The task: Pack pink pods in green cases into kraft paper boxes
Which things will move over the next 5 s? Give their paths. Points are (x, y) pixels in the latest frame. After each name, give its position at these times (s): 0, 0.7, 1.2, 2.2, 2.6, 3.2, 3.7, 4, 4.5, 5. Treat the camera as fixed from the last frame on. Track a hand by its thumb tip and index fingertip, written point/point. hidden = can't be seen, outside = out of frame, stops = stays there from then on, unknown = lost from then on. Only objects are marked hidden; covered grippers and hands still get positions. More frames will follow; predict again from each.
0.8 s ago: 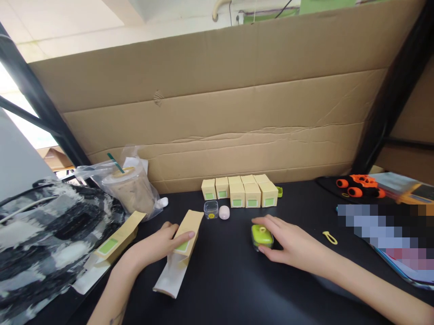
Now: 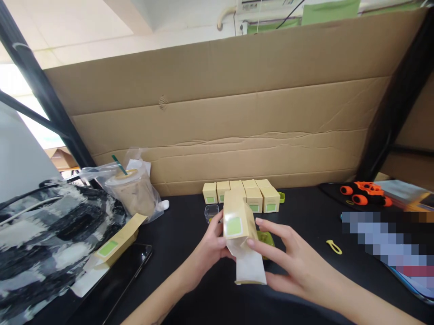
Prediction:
green-lidded pod case: (265, 240) (265, 240) (265, 240) (265, 240) (261, 239) (251, 244) (255, 247) (254, 250) (252, 254) hidden
kraft paper box with green label: (239, 226) (240, 227) (246, 232) (241, 243) (267, 274) (263, 271) (262, 274) (262, 274) (259, 268) (261, 260)
left hand: (232, 234)/(232, 210) (240, 245)/(231, 213) (244, 247)/(234, 215) (244, 258)/(233, 222) (263, 305)/(245, 255) (257, 278)/(240, 245) (253, 278)/(243, 246) (252, 279)/(243, 248) (252, 279)/(243, 245) (252, 281)/(252, 251)
right hand: (264, 267)/(247, 243) (271, 263)/(263, 263) (273, 260)/(263, 261) (275, 245)/(260, 219) (268, 251)/(259, 232) (258, 258)/(250, 228) (263, 261)/(252, 235) (263, 260)/(253, 241) (260, 260)/(253, 237) (281, 240)/(257, 229)

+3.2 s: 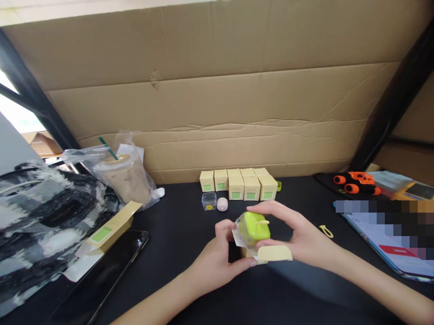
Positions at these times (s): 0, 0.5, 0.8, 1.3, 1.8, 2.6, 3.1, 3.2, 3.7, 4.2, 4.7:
green-lidded pod case: (253, 228) (255, 231) (254, 234) (251, 238) hidden hidden hidden hidden hidden hidden hidden
kraft paper box with green label: (261, 254) (260, 256) (260, 256) (257, 251) (258, 243) (256, 244) (252, 242) (252, 230) (217, 178) (218, 183) (221, 183)
left hand: (254, 260)/(237, 230) (249, 260)/(241, 231) (249, 261)/(240, 233) (248, 261)/(240, 230) (248, 263)/(249, 235) (248, 258)/(251, 228) (250, 263)/(234, 225) (251, 268)/(224, 230) (247, 255)/(228, 248) (248, 258)/(232, 253) (243, 254)/(232, 253)
right hand: (257, 242)/(249, 214) (260, 244)/(250, 220) (260, 244)/(251, 226) (257, 243)/(250, 223) (280, 225)/(255, 215) (254, 221)/(247, 221) (261, 258)/(252, 229) (256, 238)/(246, 212) (215, 178)/(212, 165) (217, 184)/(215, 177) (242, 175)/(233, 168)

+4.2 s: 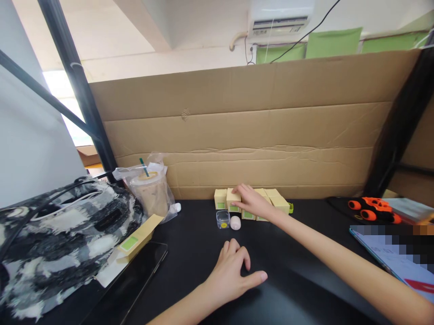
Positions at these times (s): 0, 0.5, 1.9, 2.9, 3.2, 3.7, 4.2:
green case lid: (291, 208) (291, 208) (259, 248) (268, 253) (266, 253) (268, 259) (272, 259)
yellow loop strap: hidden hidden (344, 256) (271, 249) (270, 249) hidden hidden
left hand: (265, 278)/(249, 272) (260, 274)/(248, 272) (253, 246)/(264, 251) (271, 261)/(270, 250) (272, 260)/(271, 249) (275, 268)/(275, 254) (273, 262)/(265, 263)
right hand: (232, 202)/(231, 195) (256, 194)/(247, 187) (345, 256)/(327, 241) (270, 251)/(271, 256) (270, 255)/(270, 263) (270, 262)/(273, 275) (273, 259)/(277, 269)

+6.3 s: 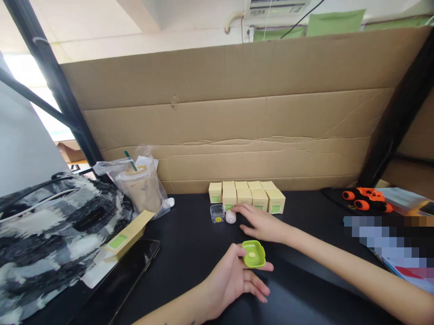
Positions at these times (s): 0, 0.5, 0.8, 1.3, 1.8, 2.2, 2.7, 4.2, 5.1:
green case lid: (253, 254) (254, 256) (254, 256) (254, 266) (258, 265) (256, 263) (258, 265) (273, 237) (264, 248)
yellow loop strap: (252, 255) (253, 257) (253, 255) hidden hidden hidden hidden hidden (265, 239)
pink pod: (231, 217) (253, 215) (261, 239) (255, 257) (256, 261) (259, 258) (257, 260) (263, 231) hidden
clear case base with yellow sticker: (217, 213) (217, 213) (217, 213) (217, 213) (217, 213) (217, 213) (217, 213) (217, 211) (257, 267)
left hand: (244, 248)/(263, 260) (246, 243)/(264, 258) (241, 237)/(265, 255) (247, 246)/(267, 269) (249, 246)/(265, 258) (249, 251)/(267, 258) (249, 249)/(266, 258) (223, 215)/(217, 201) (268, 284)/(256, 245)
right hand: (242, 227)/(231, 214) (253, 218)/(249, 207) (262, 249)/(257, 225) (259, 269)/(240, 247) (254, 266)/(242, 251) (253, 268)/(247, 246) (254, 266)/(241, 254) (265, 242)/(266, 231) (262, 263)/(252, 238)

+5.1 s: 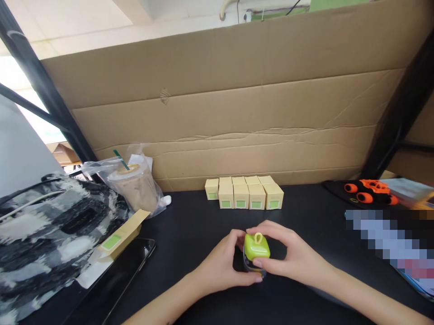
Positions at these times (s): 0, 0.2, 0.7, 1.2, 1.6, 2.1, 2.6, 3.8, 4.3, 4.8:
green case lid: (257, 247) (255, 254) (254, 256) (279, 234) (279, 232) (281, 224) stops
yellow loop strap: (258, 238) (256, 246) (254, 249) (279, 229) (278, 227) (281, 219) stops
clear case base with yellow sticker: (252, 265) (249, 266) (250, 269) (275, 244) (274, 243) (282, 235) stops
kraft paper box with green label: (119, 238) (119, 238) (119, 238) (137, 218) (157, 202) (235, 245) (245, 233) (246, 228) (249, 230) (245, 239)
left hand: (262, 283)/(252, 243) (262, 284)/(249, 249) (260, 287)/(252, 249) (149, 220)/(142, 218) (166, 201)/(160, 187) (231, 224)/(227, 210) (240, 253)/(240, 214) (243, 244)/(244, 232) (251, 264)/(249, 239) (233, 237)/(223, 211)
right hand: (257, 262)/(246, 236) (256, 266)/(245, 245) (258, 272)/(251, 258) (283, 244)/(275, 233) (284, 242)/(274, 232) (249, 311)/(245, 226) (258, 271)/(256, 214) (264, 262)/(254, 254) (260, 256)/(256, 253) (260, 276)/(256, 280)

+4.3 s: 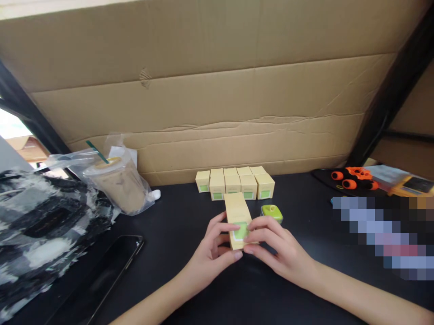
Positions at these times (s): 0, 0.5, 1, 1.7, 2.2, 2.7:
green case lid: (272, 213) (272, 213) (271, 214) (248, 231) (253, 230) (249, 236)
yellow loop strap: (272, 209) (272, 209) (272, 209) (258, 226) (256, 225) (249, 228)
clear case base with yellow sticker: (272, 226) (272, 226) (270, 225) (236, 238) (243, 241) (243, 248)
kraft paper box with green label: (239, 223) (235, 233) (238, 249) (257, 266) (254, 261) (250, 262)
left hand: (241, 256)/(239, 232) (223, 230)/(214, 205) (233, 260)/(231, 224) (245, 269)/(234, 231) (244, 264)/(234, 232) (243, 263)/(237, 229)
right hand: (250, 248)/(246, 245) (250, 268)/(246, 272) (275, 227)/(264, 202) (246, 251)/(237, 214) (252, 250)/(243, 217) (248, 248)/(242, 232)

